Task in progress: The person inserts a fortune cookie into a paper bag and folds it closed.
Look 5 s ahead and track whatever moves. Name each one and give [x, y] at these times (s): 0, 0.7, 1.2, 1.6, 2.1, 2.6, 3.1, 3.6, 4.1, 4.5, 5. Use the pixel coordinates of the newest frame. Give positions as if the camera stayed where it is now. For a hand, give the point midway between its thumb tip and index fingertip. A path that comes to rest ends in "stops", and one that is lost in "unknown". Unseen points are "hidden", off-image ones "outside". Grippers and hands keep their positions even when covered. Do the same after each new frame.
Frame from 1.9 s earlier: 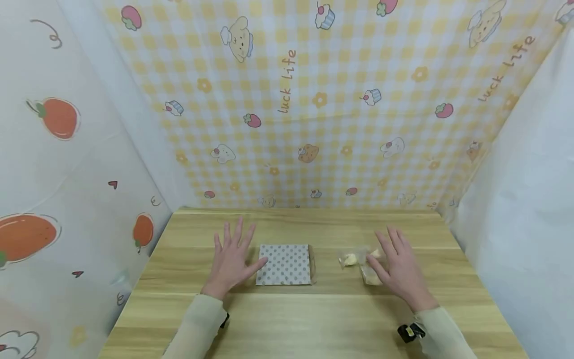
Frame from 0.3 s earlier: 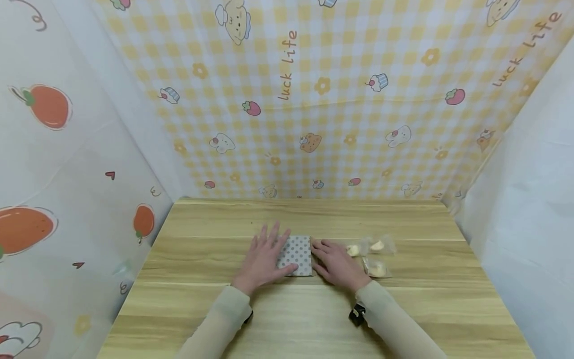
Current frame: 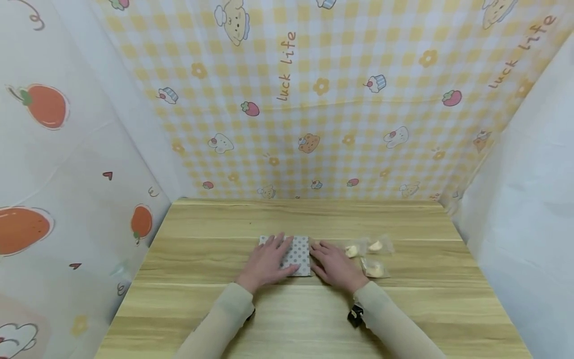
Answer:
left hand: [292, 253] [291, 258] [293, 258] [305, 261] [302, 263] [299, 262] [301, 262] [298, 264] [295, 267] [295, 259] [290, 259]

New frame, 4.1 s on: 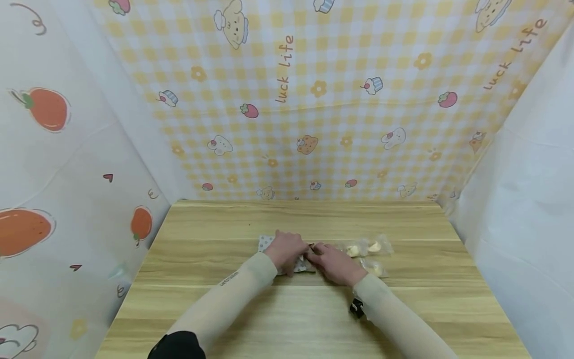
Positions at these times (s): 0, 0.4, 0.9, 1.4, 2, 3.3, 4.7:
wrapped fortune cookie: [352, 250] [352, 250] [352, 250] [352, 250] [352, 250] [328, 252] [310, 255]
right hand: [305, 261] [307, 261] [307, 267] [318, 263] [353, 247] [328, 253] [300, 259]

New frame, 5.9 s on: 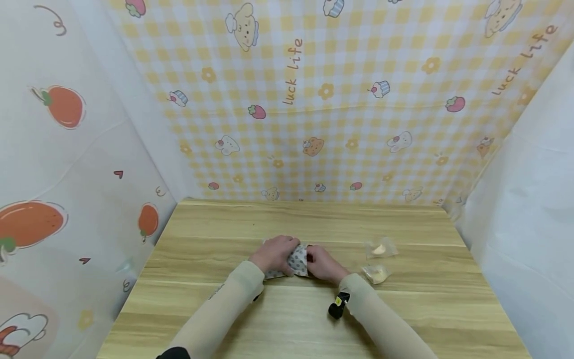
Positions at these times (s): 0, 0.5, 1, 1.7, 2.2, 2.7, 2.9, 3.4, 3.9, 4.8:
wrapped fortune cookie: [379, 249] [379, 249] [379, 249] [379, 249] [379, 249] [380, 250] [380, 250] [380, 251] [377, 247] [350, 249]
right hand: [295, 263] [294, 266] [297, 268] [295, 267] [306, 263] [351, 242] [363, 240] [376, 250] [375, 248] [349, 250]

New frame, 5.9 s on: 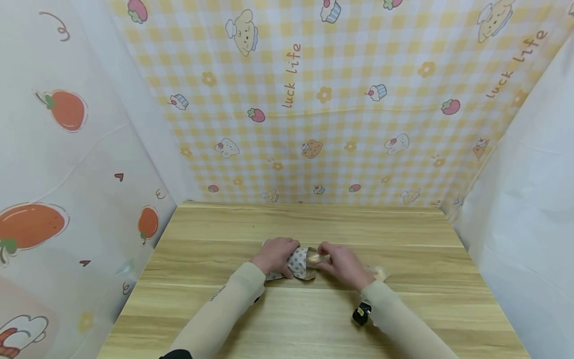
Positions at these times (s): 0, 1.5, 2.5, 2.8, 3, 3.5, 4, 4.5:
right hand: [314, 262] [305, 265] [302, 268] [301, 265] [302, 264] [303, 265] [298, 265] [304, 270]

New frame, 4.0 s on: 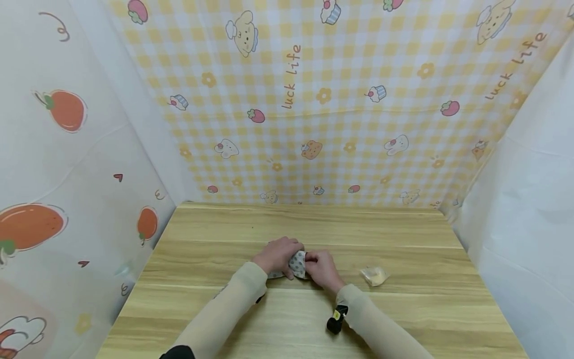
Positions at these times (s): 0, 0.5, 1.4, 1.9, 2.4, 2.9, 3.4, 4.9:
right hand: [297, 265] [303, 271] [302, 271] [298, 271] [298, 271] [294, 267] [292, 265] [352, 264]

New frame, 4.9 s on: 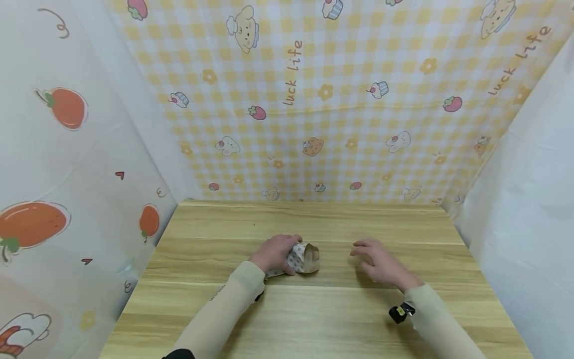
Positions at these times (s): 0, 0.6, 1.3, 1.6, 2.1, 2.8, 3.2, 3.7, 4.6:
wrapped fortune cookie: hidden [376, 275] [373, 269] [363, 264] [348, 259] [322, 255] [316, 258] [311, 259] [308, 261]
right hand: [354, 261] [374, 276] [367, 271] [356, 262] [341, 260] [319, 256] [317, 258] [312, 257] [307, 258]

